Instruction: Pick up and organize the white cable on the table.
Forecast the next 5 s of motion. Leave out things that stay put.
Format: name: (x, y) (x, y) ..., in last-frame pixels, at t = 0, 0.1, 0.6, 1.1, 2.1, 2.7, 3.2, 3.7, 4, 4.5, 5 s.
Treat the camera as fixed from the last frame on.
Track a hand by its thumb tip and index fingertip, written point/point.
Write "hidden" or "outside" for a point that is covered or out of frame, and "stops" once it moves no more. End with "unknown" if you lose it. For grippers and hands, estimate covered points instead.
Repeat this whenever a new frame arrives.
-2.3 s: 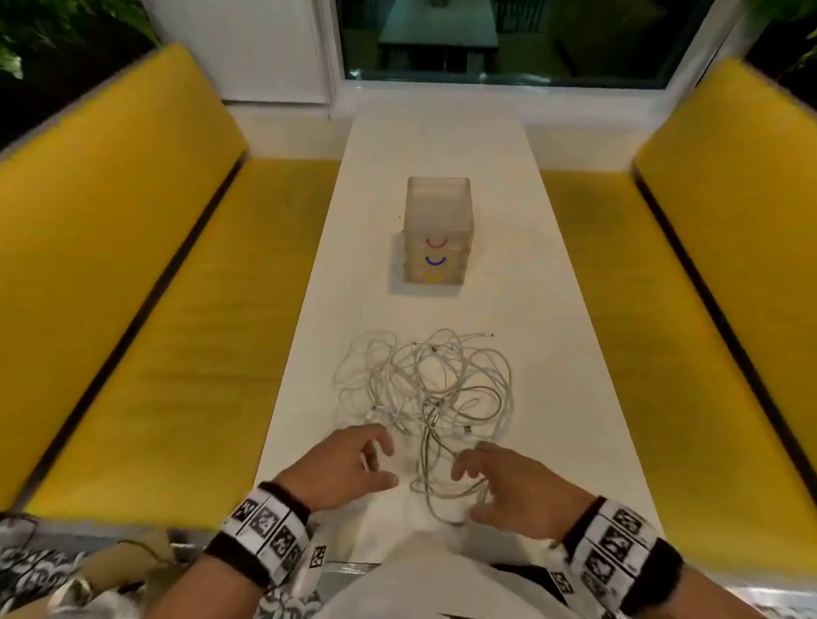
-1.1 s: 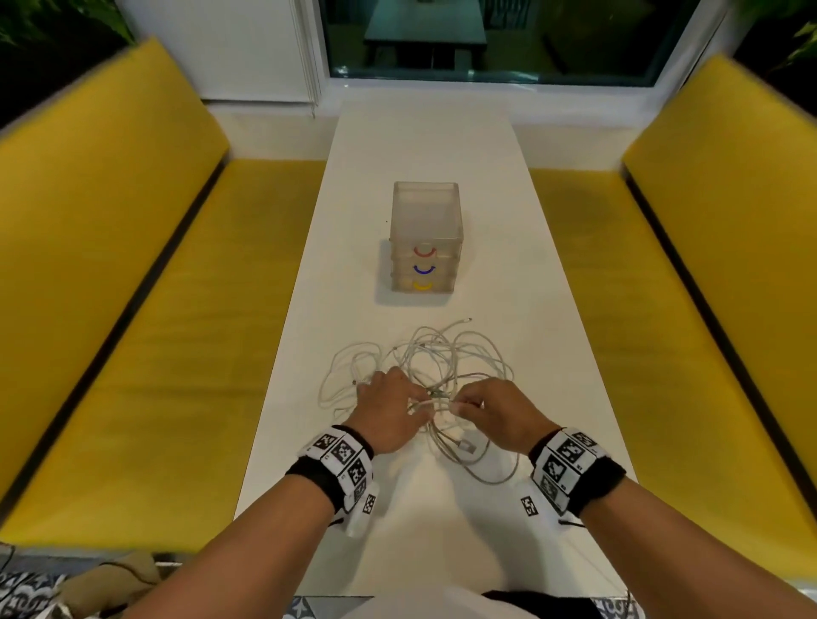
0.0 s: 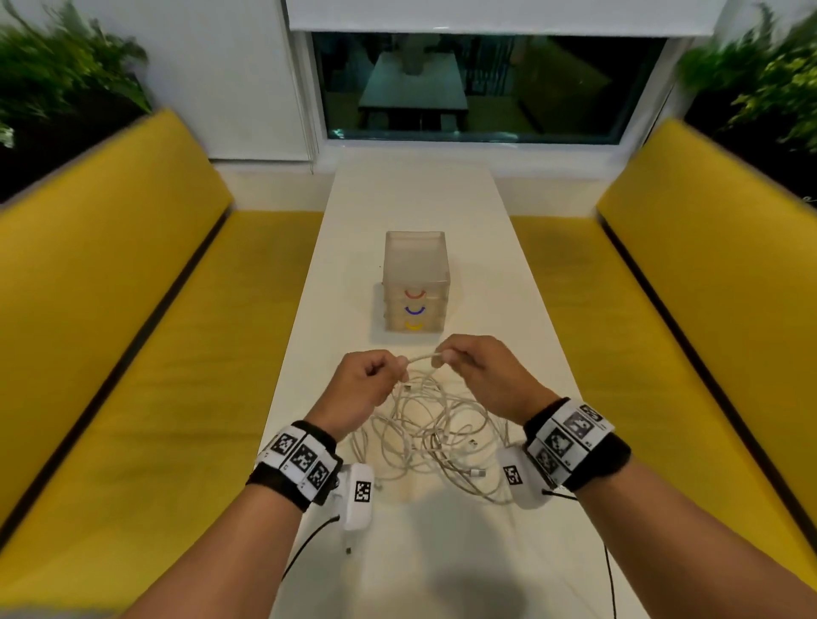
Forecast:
bunch of white cables: (429, 421) (429, 422) (441, 425) (431, 417) (424, 426) (432, 426) (449, 427) (445, 434) (435, 423) stops
left hand: (402, 356)/(404, 384) (390, 360)/(392, 388) (376, 306)/(389, 319) (390, 318)/(390, 342) (273, 279)/(271, 286) (444, 343)/(452, 381) (462, 345)/(449, 344) (435, 333)/(402, 343) (415, 284)/(379, 300) (409, 315)/(404, 345) (378, 306)/(398, 323)
right hand: (442, 350)/(435, 364) (470, 334)/(461, 350) (418, 393)/(417, 409) (454, 363)/(451, 386) (461, 384)/(468, 409) (440, 342)/(434, 357) (455, 310)/(438, 311) (439, 352)/(441, 336) (432, 417)/(429, 432) (455, 342)/(441, 363) (501, 350)/(509, 318)

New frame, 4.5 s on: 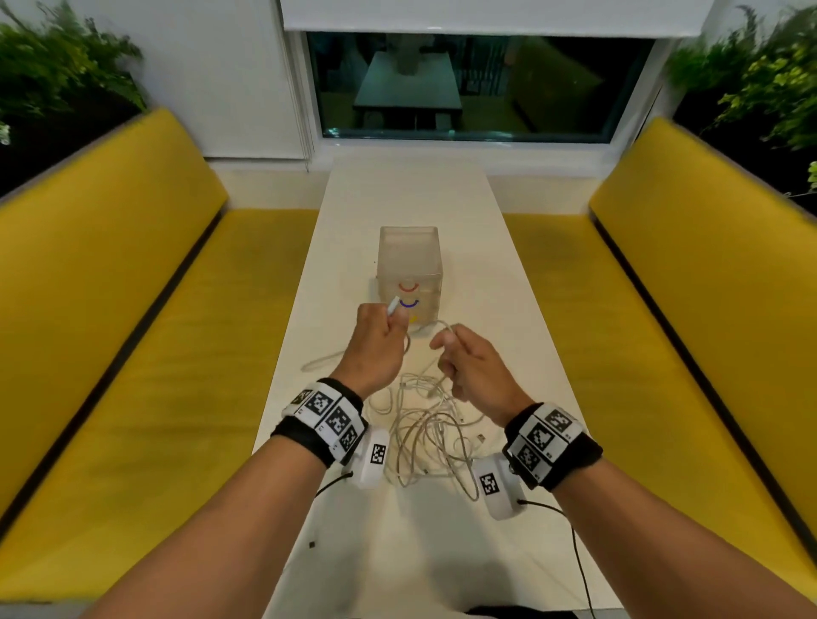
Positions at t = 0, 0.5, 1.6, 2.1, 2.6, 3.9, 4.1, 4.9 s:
bunch of white cables: (424, 415) (426, 412) (419, 404) (431, 408) (425, 415) (427, 401) (415, 395) (426, 398)
left hand: (401, 303)/(397, 332) (372, 295)/(391, 311) (364, 303)/(378, 316) (376, 286)/(402, 300) (368, 285)/(393, 303) (387, 266)/(399, 295) (300, 231)/(317, 261) (415, 298)/(407, 324)
right hand: (446, 330)/(433, 350) (491, 339)/(499, 308) (434, 356)/(435, 339) (423, 326)/(418, 324) (428, 361)/(418, 363) (394, 320)/(395, 318) (415, 365)/(428, 386) (411, 331)/(422, 360)

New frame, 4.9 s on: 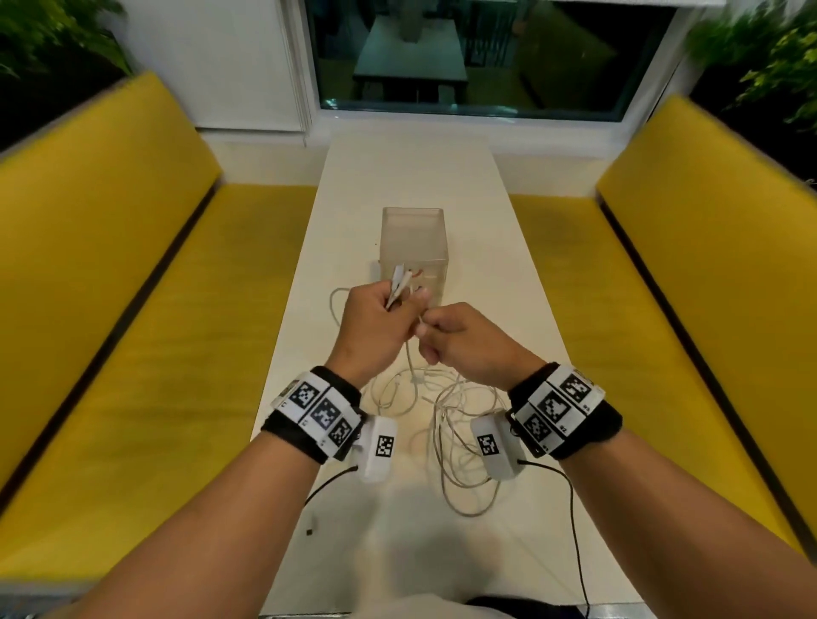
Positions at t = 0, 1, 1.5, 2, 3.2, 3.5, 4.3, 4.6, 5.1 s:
bunch of white cables: (434, 396) (428, 393) (431, 396) (429, 394) (429, 392) (420, 379) (428, 394) (423, 394) (415, 366)
left hand: (424, 289)/(414, 317) (312, 276)/(320, 289) (345, 312)/(343, 322) (347, 314)/(349, 321) (389, 262)/(409, 274) (323, 215)/(342, 231) (433, 284)/(419, 309) (389, 247)/(383, 277) (289, 170)/(299, 191)
right hand: (418, 323)/(430, 356) (502, 331)/(517, 293) (482, 434)/(483, 435) (480, 413)/(482, 403) (419, 311)/(424, 294) (438, 355)/(445, 381) (429, 315)/(431, 336) (433, 327)/(425, 352) (433, 391)/(442, 418)

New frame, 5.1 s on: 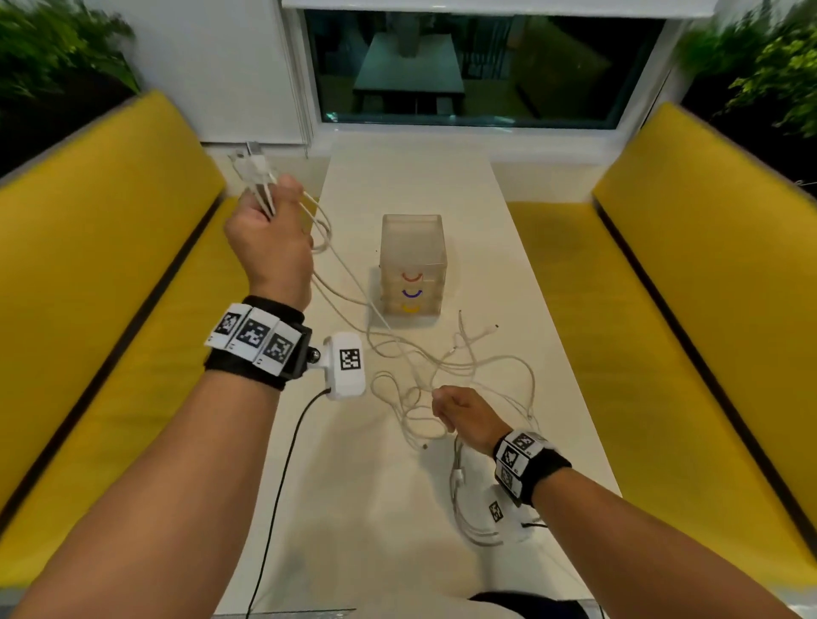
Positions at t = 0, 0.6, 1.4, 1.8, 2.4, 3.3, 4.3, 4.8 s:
bunch of white cables: (415, 364) (424, 398) (420, 388) (430, 390) (431, 391) (427, 398) (423, 383) (427, 392)
left hand: (293, 178)/(303, 197) (424, 295)/(400, 324) (367, 303)/(372, 309) (364, 308)/(368, 314) (364, 315)/(367, 321) (412, 298)/(420, 323) (333, 246)/(352, 270) (464, 323)/(437, 338)
right hand: (434, 390)/(443, 416) (420, 319)/(411, 335) (468, 351)/(449, 340) (467, 463)/(447, 453) (454, 447)/(447, 452) (418, 313)/(416, 319) (451, 419)/(454, 438) (449, 341)/(462, 362)

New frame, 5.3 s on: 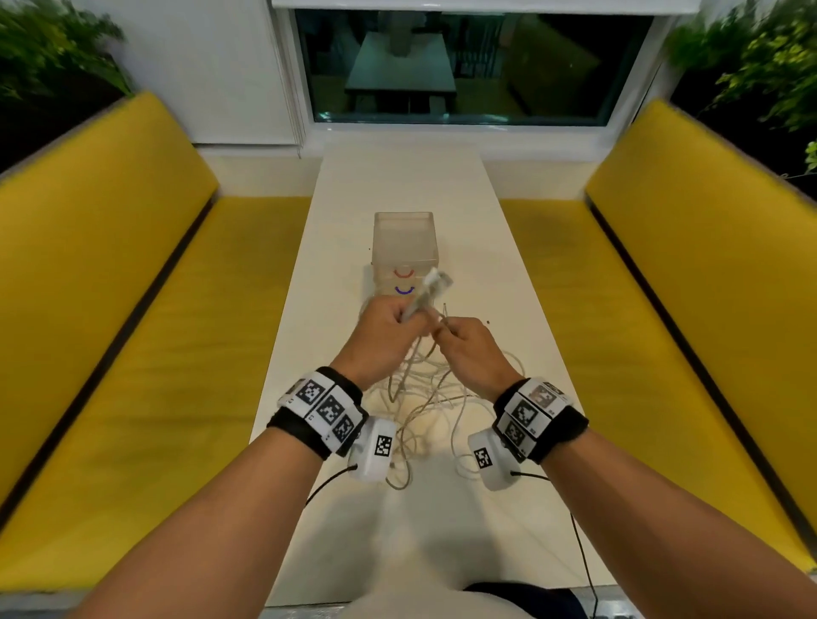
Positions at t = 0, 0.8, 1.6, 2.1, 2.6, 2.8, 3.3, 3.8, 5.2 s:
bunch of white cables: (425, 389) (407, 370) (416, 377) (413, 355) (414, 379) (414, 382) (411, 378) (418, 381) (413, 373)
left hand: (430, 312)/(423, 336) (332, 232)/(362, 263) (414, 298)/(401, 315) (345, 229)/(345, 243) (378, 279)/(377, 293) (389, 297)/(394, 301) (330, 259)/(349, 276) (337, 282)/(348, 298) (389, 271)/(413, 285)
right hand: (436, 328)/(447, 353) (437, 370)/(434, 403) (414, 360)/(412, 387) (433, 411)/(439, 439) (444, 353)/(435, 377) (441, 333)/(426, 349) (509, 322)/(498, 321) (477, 429)/(487, 434) (403, 294)/(410, 313)

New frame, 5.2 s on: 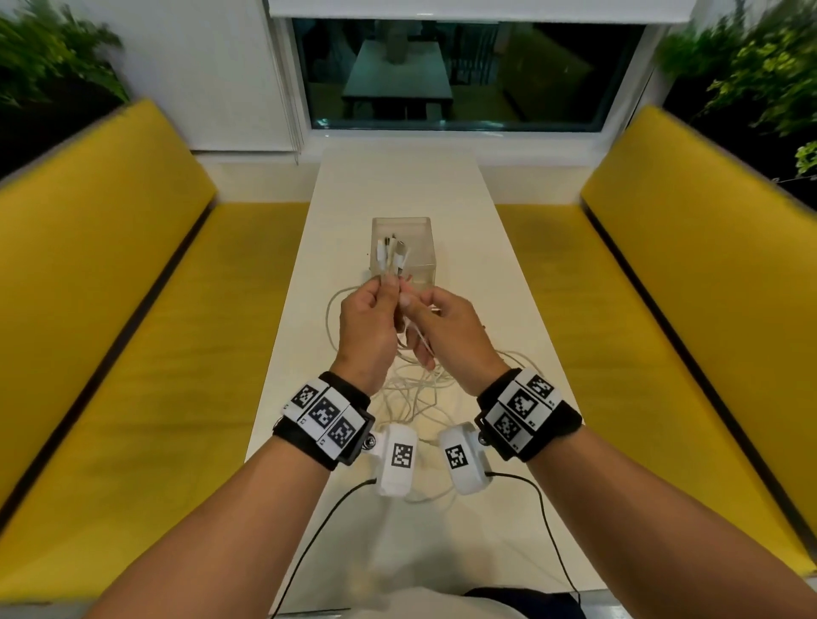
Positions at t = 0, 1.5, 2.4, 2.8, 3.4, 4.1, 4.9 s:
bunch of white cables: (411, 376) (420, 370) (411, 353) (409, 355) (430, 391) (418, 364) (418, 367)
left hand: (387, 275)/(410, 290) (442, 313)/(411, 318) (342, 250)/(331, 266) (335, 242)/(316, 263) (463, 357)/(418, 349) (384, 281)/(365, 307) (367, 303)/(352, 305)
right hand: (401, 299)/(408, 317) (432, 319)/(438, 332) (428, 376)/(435, 412) (430, 394)/(438, 428) (439, 362)/(434, 369) (434, 383)/(426, 400) (485, 340)/(476, 361)

